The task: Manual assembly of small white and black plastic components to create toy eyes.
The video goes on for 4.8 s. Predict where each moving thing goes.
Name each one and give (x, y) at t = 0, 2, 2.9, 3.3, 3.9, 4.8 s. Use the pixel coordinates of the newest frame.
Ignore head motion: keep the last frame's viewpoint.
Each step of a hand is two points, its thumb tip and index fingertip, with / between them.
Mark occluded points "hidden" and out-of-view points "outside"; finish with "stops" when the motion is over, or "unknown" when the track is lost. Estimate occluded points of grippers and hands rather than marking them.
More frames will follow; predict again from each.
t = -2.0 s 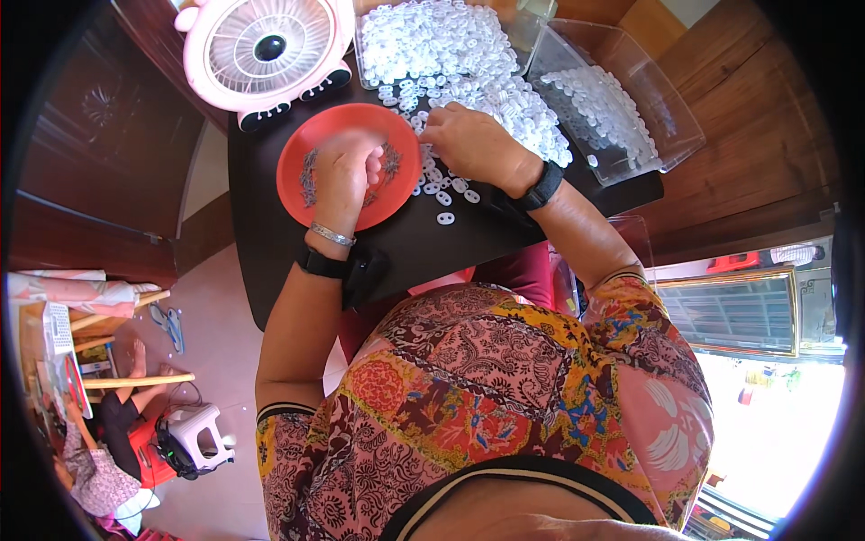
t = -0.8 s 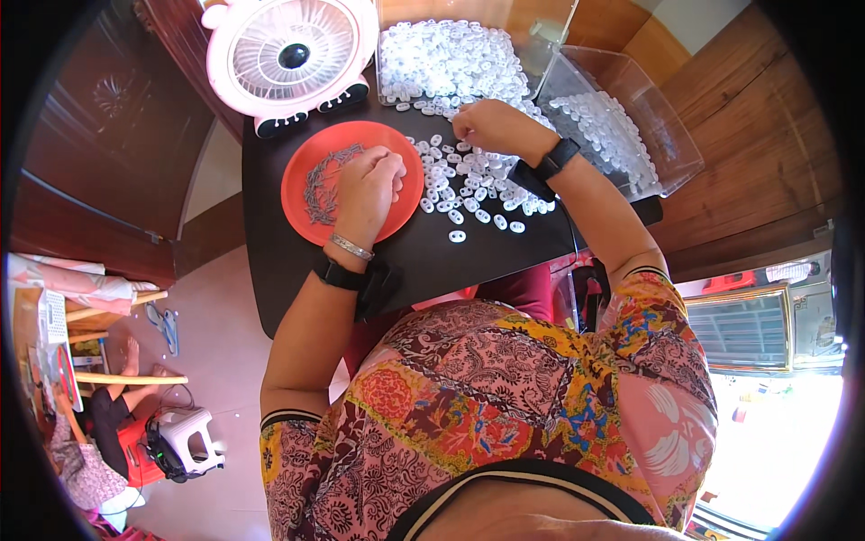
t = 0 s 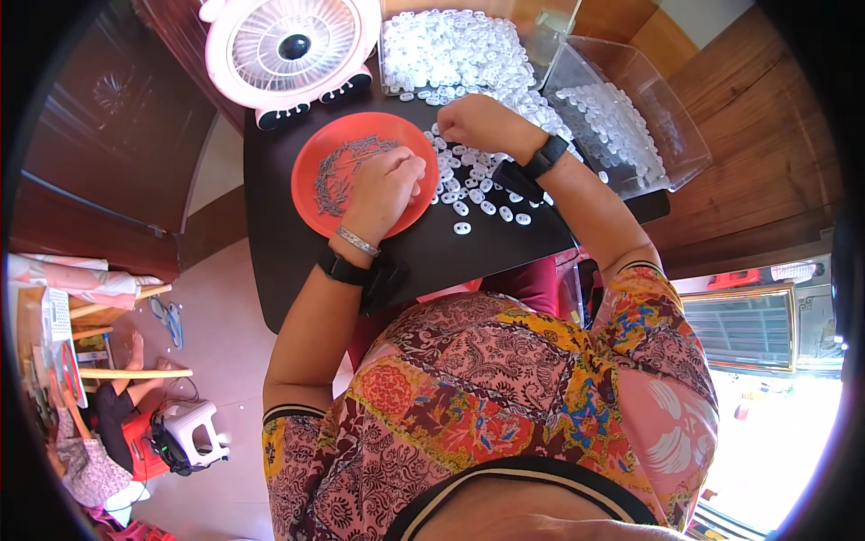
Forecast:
white oval two-hole plastic piece: hidden (369, 140) (400, 152) (382, 144) (387, 142) (392, 147)
red dish of metal pins: (365, 176) (399, 152) stops
left hand: (417, 162)/(420, 175) (367, 139)/(377, 150) (397, 151)/(403, 157) (376, 142)/(386, 155) (385, 146)/(393, 158) (386, 149)/(392, 165)
right hand: (448, 134)/(447, 131) (409, 154)/(406, 148) (406, 153)/(392, 146) (402, 146)/(390, 138) (404, 133)/(393, 128) (401, 142)/(390, 135)

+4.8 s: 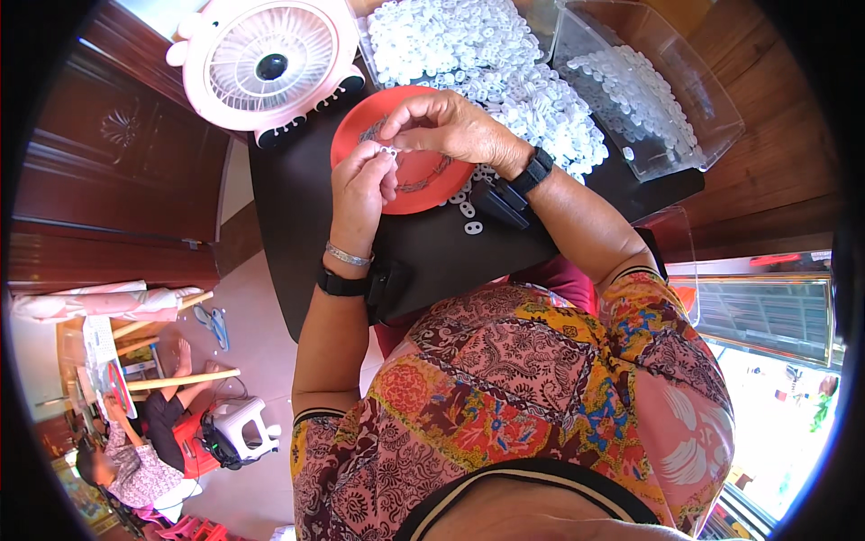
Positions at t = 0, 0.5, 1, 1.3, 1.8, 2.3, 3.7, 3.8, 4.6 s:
white oval two-hole plastic piece: hidden hidden hidden hidden hidden hidden (436, 114) (431, 115) (386, 138)
right hand: (397, 145)/(384, 139) (400, 143)/(389, 137) (402, 145)/(390, 142) (404, 152)/(393, 147) (403, 155)/(394, 154) (392, 145)/(393, 148) (441, 110)/(441, 100) (434, 113)/(432, 103) (399, 146)/(382, 140)

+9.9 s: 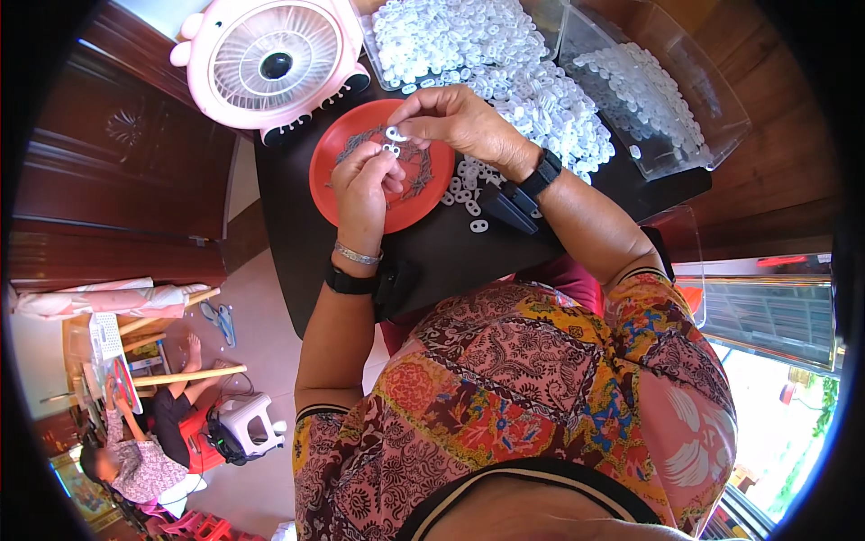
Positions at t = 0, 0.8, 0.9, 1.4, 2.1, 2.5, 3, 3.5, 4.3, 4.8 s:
white oval two-hole plastic piece: (396, 134) (393, 135) (393, 135) (398, 158) (393, 152) (392, 147) (384, 144) (382, 144) (391, 150) (396, 154)
right hand: (404, 131)/(392, 128) (401, 134)/(391, 130) (399, 137)/(389, 133) (397, 147)/(387, 144) (393, 179)/(385, 150) (392, 168)/(383, 139) (392, 164)/(396, 162) (389, 164)/(395, 170) (388, 175)/(389, 147) (394, 179)/(390, 154)

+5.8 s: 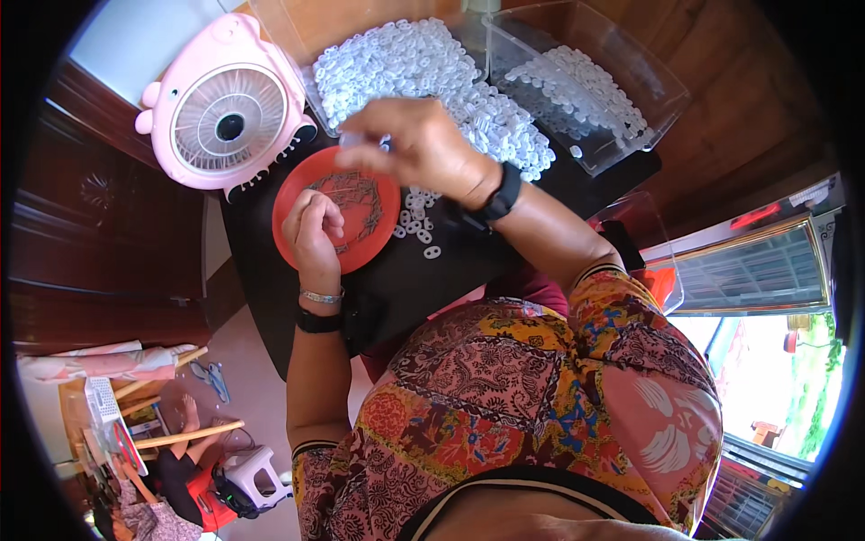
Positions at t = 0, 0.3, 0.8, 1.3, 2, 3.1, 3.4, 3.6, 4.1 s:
white oval two-hole plastic piece: (349, 139) (524, 7) hidden hidden hidden hidden hidden hidden hidden
white oval two-hole plastic piece: (349, 138) (524, 7) hidden hidden hidden hidden hidden hidden hidden
white oval two-hole plastic piece: hidden hidden hidden (391, 141) (393, 144) (385, 152) (340, 191) hidden hidden
left hand: (319, 195)/(333, 211) (321, 191)/(334, 209) (324, 188)/(335, 203) (326, 187)/(337, 205) (330, 188)/(341, 203) (337, 188)/(355, 196) (329, 188)/(351, 193) (323, 188)/(347, 191) (320, 188)/(347, 194)
right hand: (350, 158)/(355, 130) outside (392, 129)/(384, 127) (398, 137)/(396, 132) (394, 144)/(395, 137) (388, 151)/(391, 143) (358, 183)/(356, 172) (342, 192)/(343, 181) (342, 192)/(345, 183)

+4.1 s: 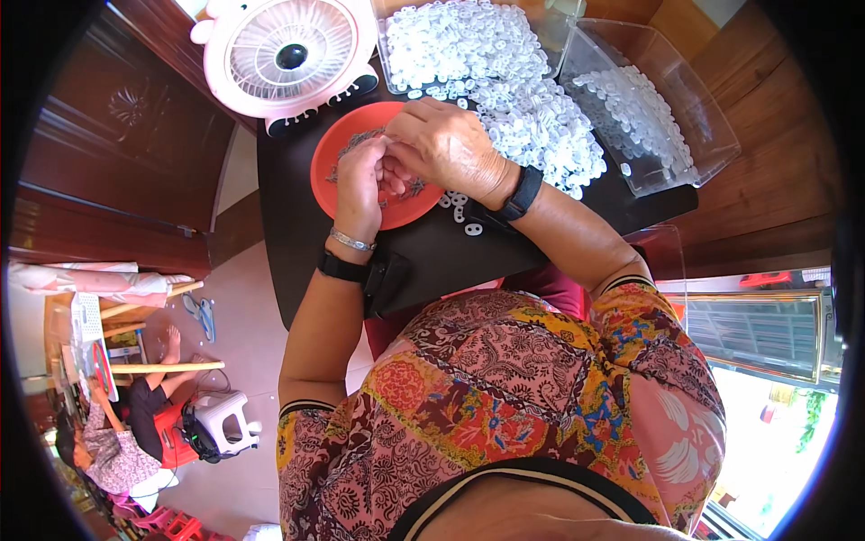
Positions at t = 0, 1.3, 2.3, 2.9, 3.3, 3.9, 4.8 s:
white oval two-hole plastic piece: hidden (362, 139) (375, 141) (390, 146) (382, 143) (368, 140) (397, 150)
left hand: (375, 139)/(400, 152) (359, 139)/(371, 149) (370, 141)/(384, 149) (383, 146)/(398, 149) (377, 144)/(389, 146) (364, 140)/(378, 144) (391, 152)/(402, 159)
right hand: (398, 148)/(405, 140) (415, 174)/(411, 165) (400, 150)/(398, 149) (400, 134)/(393, 136) (401, 135)/(397, 137) (407, 191)/(405, 180) (396, 141)/(404, 150)

